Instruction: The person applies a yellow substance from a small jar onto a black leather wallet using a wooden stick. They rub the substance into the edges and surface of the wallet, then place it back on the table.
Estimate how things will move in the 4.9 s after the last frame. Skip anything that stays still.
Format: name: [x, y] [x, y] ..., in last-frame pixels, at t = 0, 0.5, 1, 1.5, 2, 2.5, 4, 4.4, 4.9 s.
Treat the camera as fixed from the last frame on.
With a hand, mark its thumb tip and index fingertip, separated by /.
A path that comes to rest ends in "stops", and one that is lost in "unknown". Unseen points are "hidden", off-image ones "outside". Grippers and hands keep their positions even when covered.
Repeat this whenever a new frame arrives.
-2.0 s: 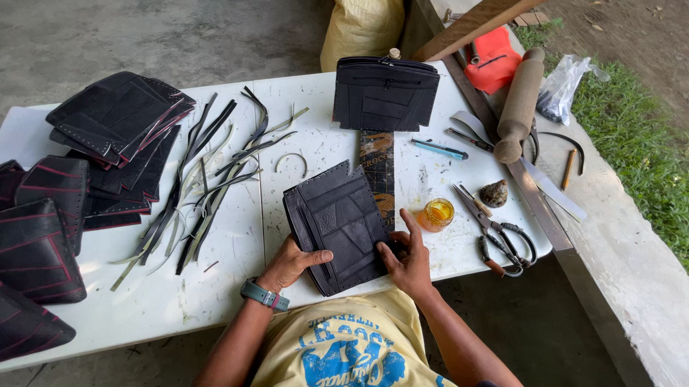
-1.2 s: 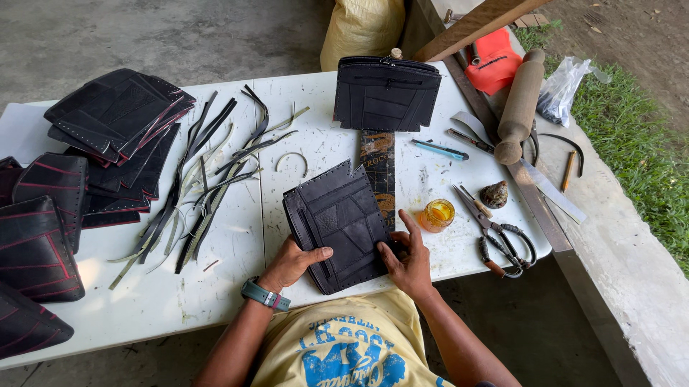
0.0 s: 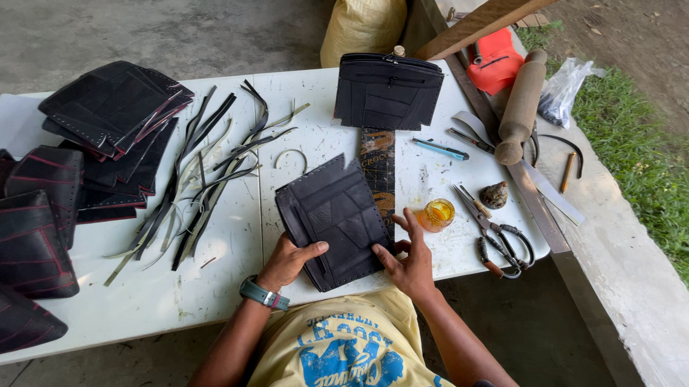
black patchwork leather wallet: [333, 223] [328, 210] [328, 208] [349, 226] [348, 230] [335, 214] [321, 206] [328, 204] [307, 193]
left hand: [325, 245]/[326, 223] [321, 236]/[323, 217] [321, 234]/[322, 211] [334, 251]/[338, 225] [332, 256]/[338, 233] [322, 243]/[328, 225] [316, 236]/[316, 211] [324, 239]/[324, 214] [306, 226]/[304, 207]
right hand: [377, 248]/[410, 208] [428, 230]/[438, 212] [441, 238]/[445, 215] [437, 213]/[414, 175] [417, 201]/[400, 165] [406, 222]/[392, 192] [443, 238]/[443, 215] [425, 234]/[397, 195] [413, 243]/[402, 215]

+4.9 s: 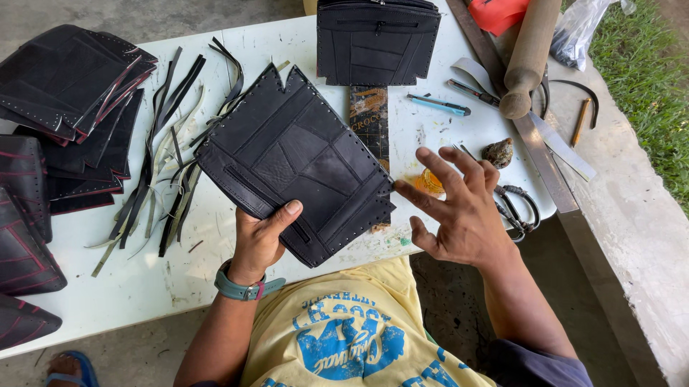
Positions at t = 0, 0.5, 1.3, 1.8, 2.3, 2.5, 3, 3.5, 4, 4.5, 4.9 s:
black patchwork leather wallet: [295, 169] [281, 165] [289, 161] [290, 161] [292, 160] [292, 161] [288, 160] [292, 161] [291, 151] [293, 143] [291, 133]
left hand: [296, 206]/[293, 184] [287, 207]/[283, 186] [298, 206]/[295, 192] [301, 206]/[297, 190] [303, 207]/[300, 195] [304, 206]/[302, 193] [299, 206]/[297, 191] [306, 206]/[305, 191] [304, 196]/[299, 181] [307, 189]/[302, 176] [307, 182]/[301, 167]
right hand: [416, 220]/[403, 190] [435, 209]/[432, 181] [451, 233]/[439, 182] [411, 235]/[399, 174] [412, 227]/[389, 183] [407, 223]/[384, 186] [408, 218]/[392, 187] [444, 198]/[442, 181] [411, 234]/[404, 171] [387, 259]/[365, 206] [382, 241]/[371, 189]

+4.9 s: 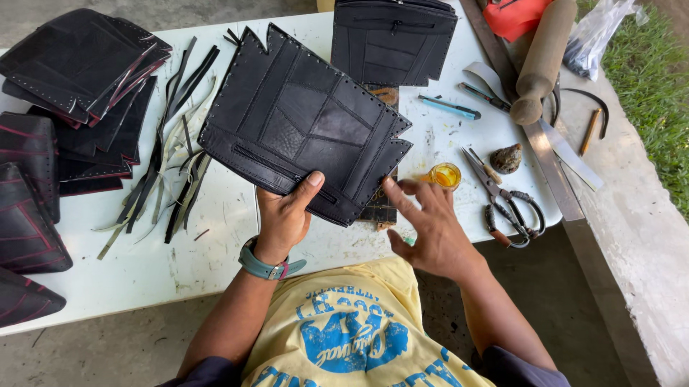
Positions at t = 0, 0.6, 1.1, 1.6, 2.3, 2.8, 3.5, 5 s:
black patchwork leather wallet: [305, 129] [302, 127] [286, 135] [354, 184] [406, 104] [394, 135] [330, 169] [366, 225]
left hand: [318, 178]/[313, 163] [315, 175]/[313, 160] [287, 173]/[282, 147] [317, 196]/[339, 192] outside [377, 162]/[377, 133] [298, 171]/[297, 140] [360, 204]/[381, 169]
right hand: [388, 240]/[381, 187] [403, 229]/[401, 200] [524, 180]/[625, 142] [407, 201]/[450, 97] [434, 112]/outside [441, 142]/[487, 21] [431, 218]/[445, 193] [435, 164]/[400, 134]

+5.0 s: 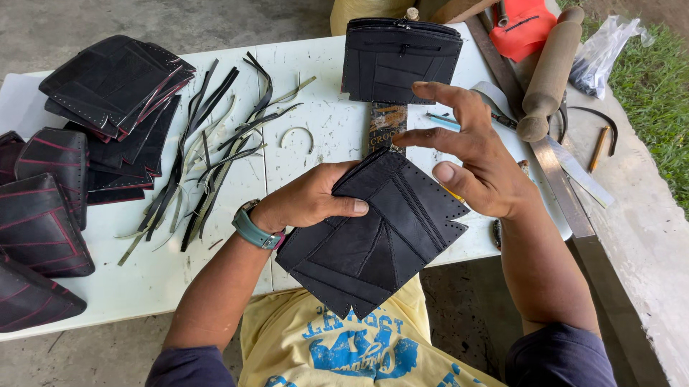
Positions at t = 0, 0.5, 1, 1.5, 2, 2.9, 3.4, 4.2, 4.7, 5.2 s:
black patchwork leather wallet: [371, 231] [360, 228] [352, 227] [341, 203] [348, 219] [346, 224] [348, 221] [339, 206] [341, 194] [346, 194]
left hand: [366, 211]/[387, 178] [350, 199]/[366, 164] [335, 196]/[349, 167] [322, 212]/[317, 172] [327, 212]/[335, 189] [323, 214]/[332, 192] [324, 211]/[331, 185] [314, 199]/[321, 177] [328, 220]/[329, 190] [334, 221]/[334, 188]
right hand: [437, 172]/[405, 143] [438, 191]/[430, 167] [452, 204]/[437, 168] [455, 214]/[459, 185] [462, 223]/[465, 203] [467, 218]/[446, 179] [445, 231]/[422, 186] [426, 254]/[403, 232] [455, 214]/[450, 199] [442, 226]/[420, 176]

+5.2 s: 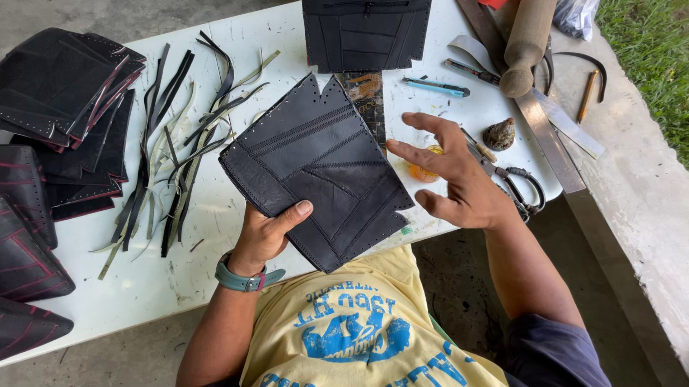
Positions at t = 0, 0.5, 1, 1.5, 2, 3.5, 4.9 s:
black patchwork leather wallet: [317, 175] [291, 159] [278, 155] [276, 147] [275, 144] [269, 143] [276, 152]
left hand: [307, 206]/[304, 170] [286, 195]/[280, 168] [283, 197]/[276, 174] [285, 192]/[279, 175] [286, 195]/[280, 180] [281, 196]/[269, 176] [285, 198]/[280, 185]
right hand: [422, 200]/[394, 148] [412, 201]/[389, 162] [431, 187]/[437, 160] [436, 181]/[439, 161] [435, 234]/[417, 164] [418, 194]/[396, 163] [423, 192]/[430, 170]

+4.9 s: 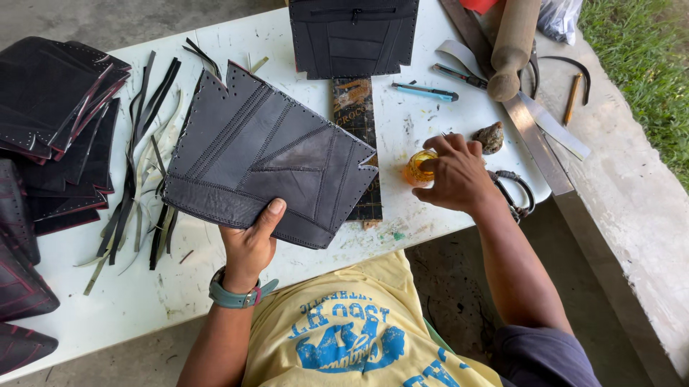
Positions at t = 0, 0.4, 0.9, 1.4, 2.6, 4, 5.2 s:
black patchwork leather wallet: [268, 159] [270, 151] [272, 146] [274, 138] [279, 131] [268, 138] [342, 25]
left hand: [278, 204]/[273, 191] [279, 195]/[266, 175] [283, 194]/[267, 171] [283, 184]/[271, 167] [281, 171]/[269, 155] [274, 169]/[261, 147] [292, 42]/[276, 19]
right hand: [417, 195]/[424, 174] [445, 219]/[430, 174] [411, 227]/[400, 166] [390, 248]/[362, 209] [380, 243]/[344, 222] [416, 167]/[444, 116] [399, 21]/outside

